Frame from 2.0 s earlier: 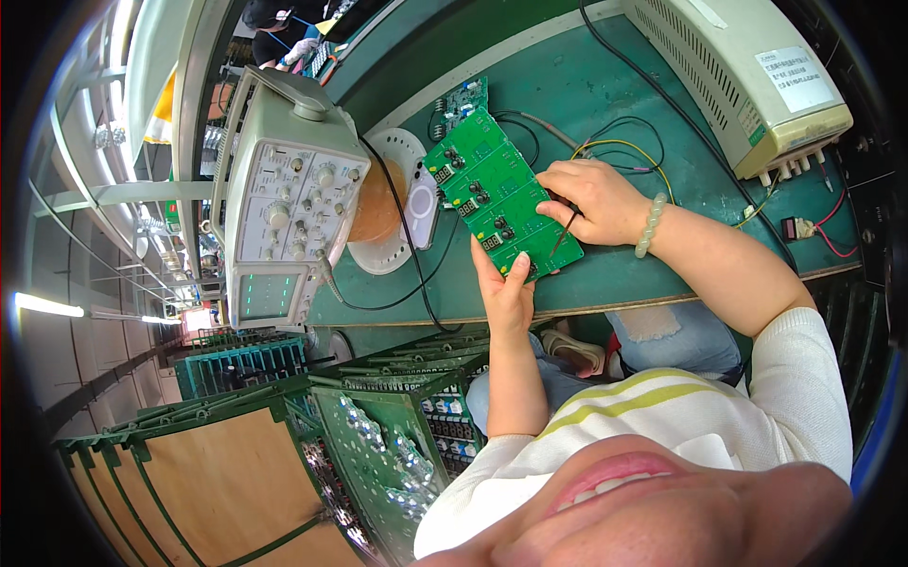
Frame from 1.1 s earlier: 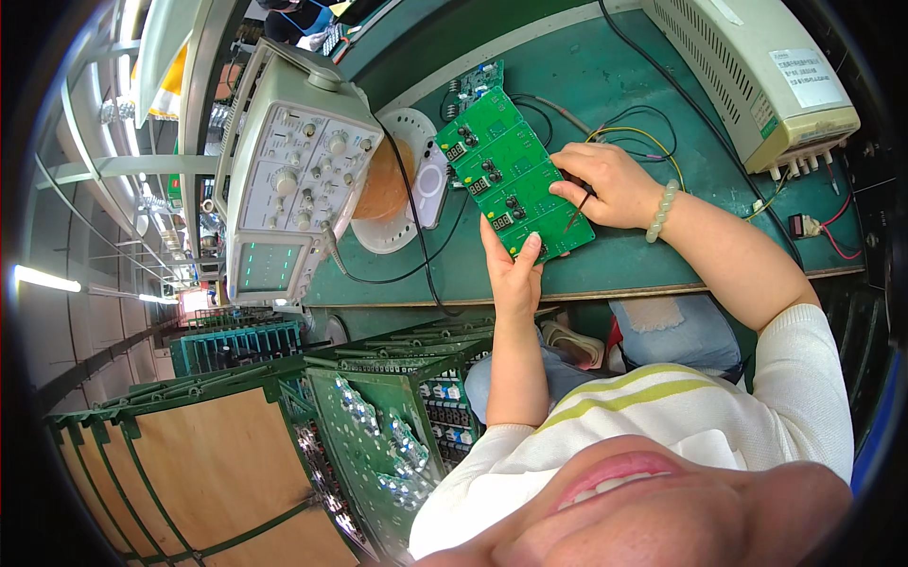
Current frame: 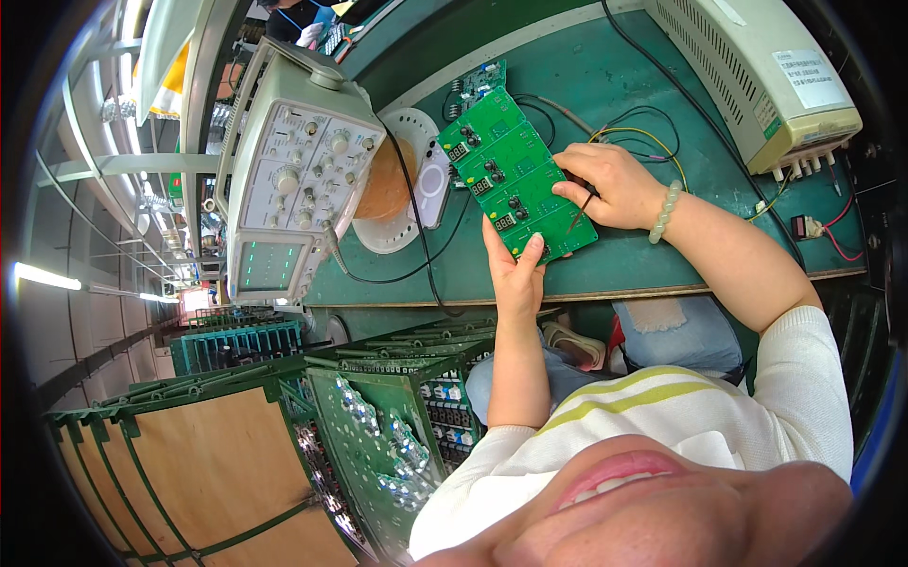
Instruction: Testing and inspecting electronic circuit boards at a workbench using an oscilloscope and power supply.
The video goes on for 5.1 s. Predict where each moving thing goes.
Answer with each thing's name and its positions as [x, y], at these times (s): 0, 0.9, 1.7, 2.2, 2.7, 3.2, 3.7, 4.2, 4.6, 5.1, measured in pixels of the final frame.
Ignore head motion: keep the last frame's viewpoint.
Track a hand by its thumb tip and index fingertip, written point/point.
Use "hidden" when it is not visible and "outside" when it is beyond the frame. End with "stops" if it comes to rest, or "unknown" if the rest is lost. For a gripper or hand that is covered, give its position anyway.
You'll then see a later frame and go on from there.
thin black adjustment screwdriver: [587, 201] [589, 200] [588, 201] [588, 199] [589, 200] [587, 199] [593, 198] [598, 164] [637, 148] [598, 156]
multicolored test wires with white connector: [631, 130] [630, 130] [630, 131] [630, 130] [629, 130] [630, 131] [633, 134] [638, 137] [581, 179] [658, 157]
left hand: [543, 237]/[498, 197] [544, 237]/[497, 197] [543, 237]/[497, 197] [544, 237]/[497, 197] [543, 237]/[496, 199] [540, 236]/[498, 199] [547, 235]/[501, 197] [547, 228]/[504, 189] [508, 237]/[499, 194] [497, 226]/[497, 187]
right hand: [563, 190]/[559, 171] [563, 192]/[560, 171] [563, 191]/[559, 170] [563, 191]/[561, 172] [563, 191]/[559, 170] [562, 190]/[558, 168] [568, 190]/[563, 170] [565, 175]/[560, 152] [595, 129]/[574, 106] [565, 165]/[552, 142]

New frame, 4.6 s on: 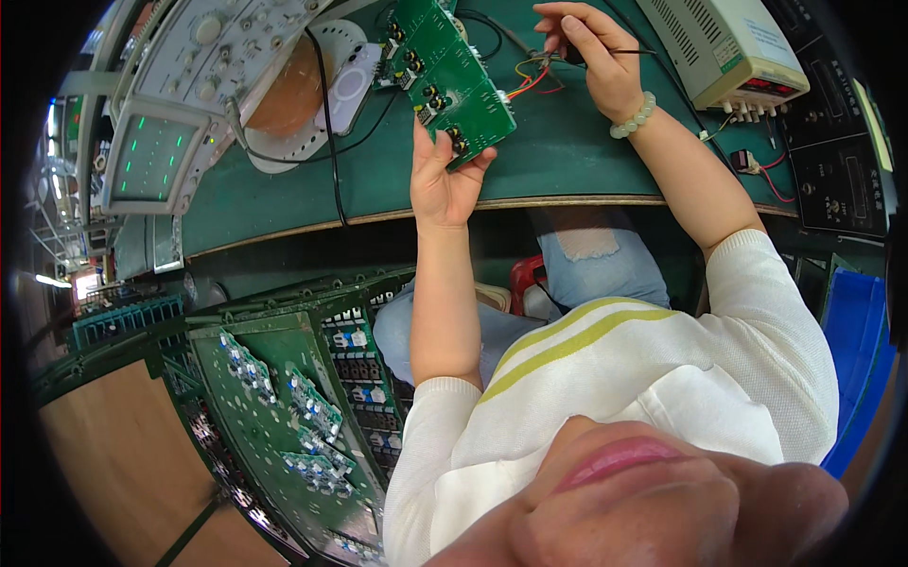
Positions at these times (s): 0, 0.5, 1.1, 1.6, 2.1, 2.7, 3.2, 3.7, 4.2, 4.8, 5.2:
green circuit board panel with digital displays: [448, 78] [462, 78] [473, 75] [473, 78] [472, 80] stops
thin black adjustment screwdriver: [603, 52] [550, 64] [548, 59] [539, 87] [532, 97] [528, 102] [530, 101] [531, 100] [530, 100] [533, 100] [535, 92]
multicolored test wires with white connector: [536, 74] [613, 72] [613, 70] [601, 64] [596, 63] stops
left hand: [440, 131]/[431, 92] [429, 119]/[431, 84] [510, 135]/[438, 79] [508, 133]/[437, 79] [509, 134]/[436, 80] [512, 140]/[432, 81] [510, 140]/[433, 81] [510, 139]/[434, 82] [509, 138]/[434, 81] stops
right hand: [565, 26]/[545, 6] [513, 67]/[502, 46] [516, 65]/[517, 42] [503, 104]/[509, 33] [499, 119]/[505, 33] [494, 122]/[506, 30] [494, 121]/[507, 32] [495, 121]/[507, 33] [493, 123]/[506, 32] [493, 122]/[506, 32] [498, 114]/[505, 32]

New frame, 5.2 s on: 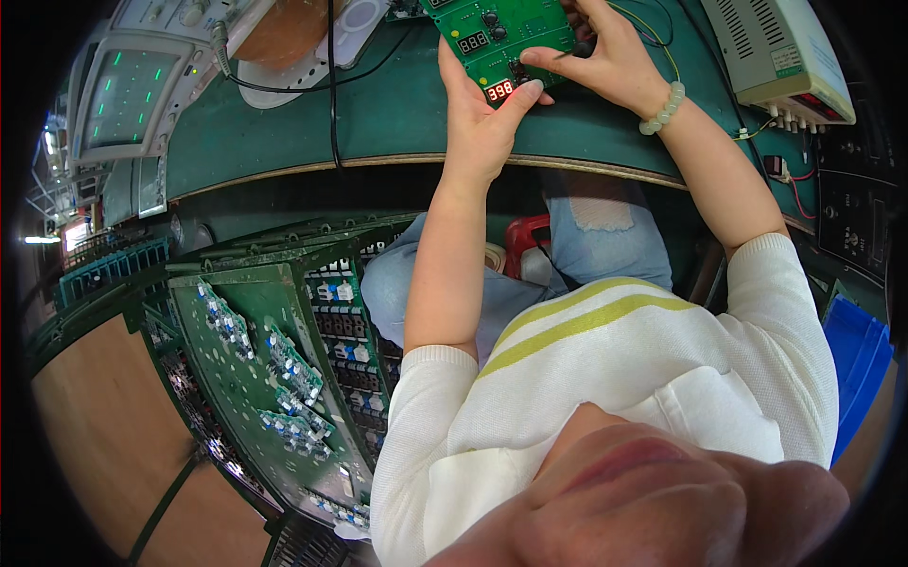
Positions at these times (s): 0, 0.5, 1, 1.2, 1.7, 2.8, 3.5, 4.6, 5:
green circuit board panel with digital displays: [501, 21] [486, 19] [488, 1] [469, 9] [474, 22] [462, 24] [471, 23] [467, 17] [479, 6]
thin black adjustment screwdriver: [577, 47] outside [599, 8] [590, 10] [554, 50] [542, 42] [550, 56] [560, 25] [616, 5]
multicolored test wires with white connector: [650, 30] [576, 24] [590, 30] [565, 26] [590, 48] hidden hidden hidden [580, 19]
left hand: [538, 83]/[473, 21] [531, 80]/[457, 22] [544, 79]/[464, 22] [525, 70]/[460, 24] [418, 66]/[457, 22] [399, 86]/[444, 20] [399, 86]/[452, 20] [418, 74]/[452, 19] [459, 62]/[458, 26]
right hand: [533, 63]/outside outside [575, 12]/outside [573, 17]/[569, 4] [551, 37]/[577, 26] [550, 61]/[564, 43] [551, 57]/[566, 40] [561, 33]/[586, 19] [590, 0]/outside

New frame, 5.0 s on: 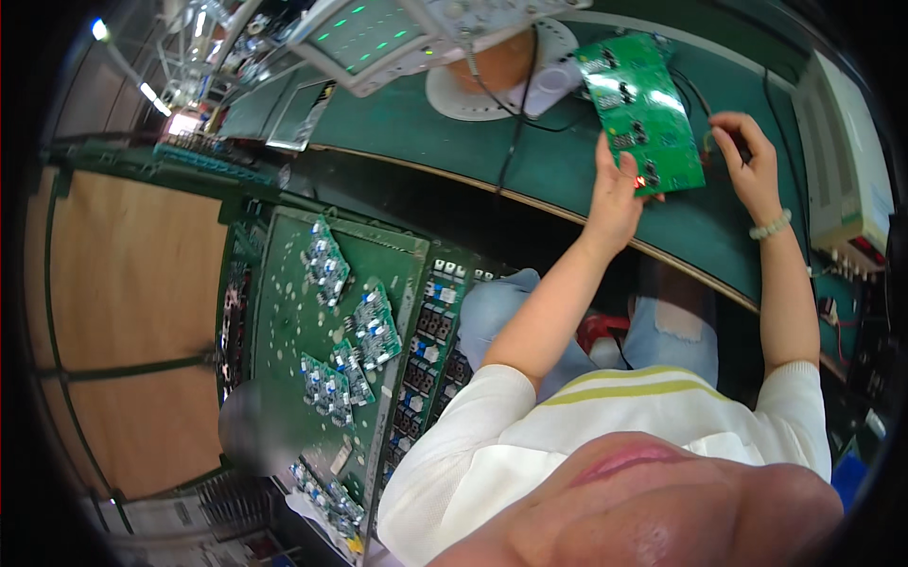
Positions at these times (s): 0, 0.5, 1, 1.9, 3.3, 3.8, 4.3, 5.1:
green circuit board panel with digital displays: [643, 112] [652, 112] [628, 110] [829, 126] hidden hidden hidden hidden
thin black adjustment screwdriver: [735, 139] [733, 150] [730, 162] [883, 260] hidden hidden hidden [710, 227]
multicolored test wires with white connector: [707, 145] [685, 141] [659, 137] [685, 162] stops
left hand: [619, 150]/[622, 121] [631, 152]/[628, 127] [596, 146]/[613, 140] [681, 182]/[658, 115] [513, 248]/[492, 241] [541, 271]/[511, 258] [514, 316]/[485, 294] [361, 392]/[318, 360]
right hand: [718, 131]/[717, 121] [697, 160]/[686, 145] [677, 166]/[659, 151] [836, 200]/[833, 171] unknown

